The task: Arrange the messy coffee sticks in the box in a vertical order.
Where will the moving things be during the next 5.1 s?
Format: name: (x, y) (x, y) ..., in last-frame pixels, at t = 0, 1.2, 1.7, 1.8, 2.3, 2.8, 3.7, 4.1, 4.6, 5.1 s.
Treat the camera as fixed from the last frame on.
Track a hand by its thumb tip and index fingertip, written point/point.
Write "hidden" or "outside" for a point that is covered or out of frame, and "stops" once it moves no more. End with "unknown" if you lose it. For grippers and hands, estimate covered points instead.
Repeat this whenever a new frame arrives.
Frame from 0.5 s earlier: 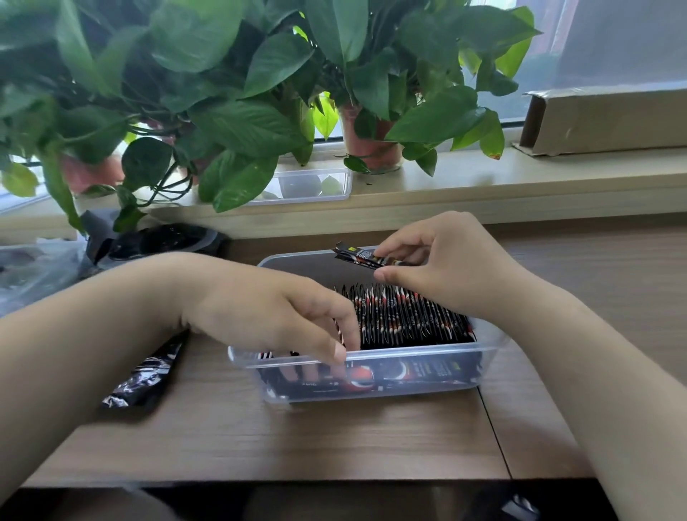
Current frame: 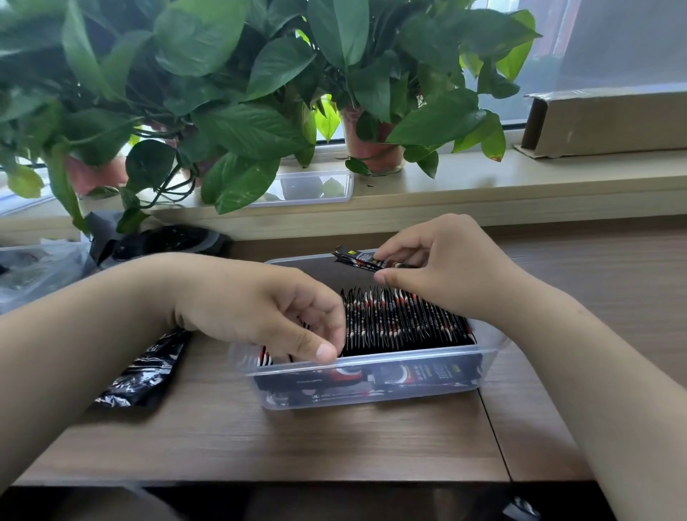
black coffee stick with cup picture: (335, 379) (346, 387) (340, 386) (339, 385) (332, 384) (340, 387) (334, 384) (332, 382) (327, 383) (336, 386)
left hand: (326, 358)/(326, 355) (381, 376)/(394, 376) unknown

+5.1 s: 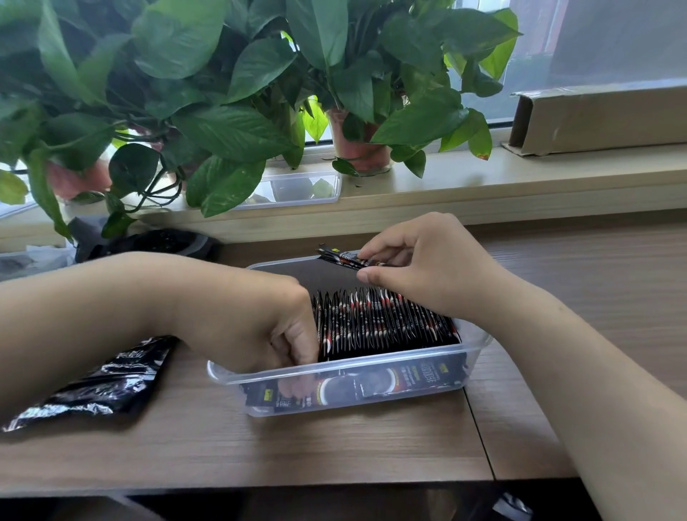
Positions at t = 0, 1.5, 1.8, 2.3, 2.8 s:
small bunch of black coffee sticks: (355, 261) (326, 327) (325, 358) (410, 336) (406, 391)
left hand: (292, 365)/(304, 395) (235, 277)/(263, 282) (240, 276)/(262, 283) (322, 353)/(316, 347) (340, 397)/(336, 361)
right hand: (359, 273)/(359, 255) (333, 342)/(326, 311) (315, 383)/(299, 360) (418, 360)/(403, 326) (398, 371)/(399, 356)

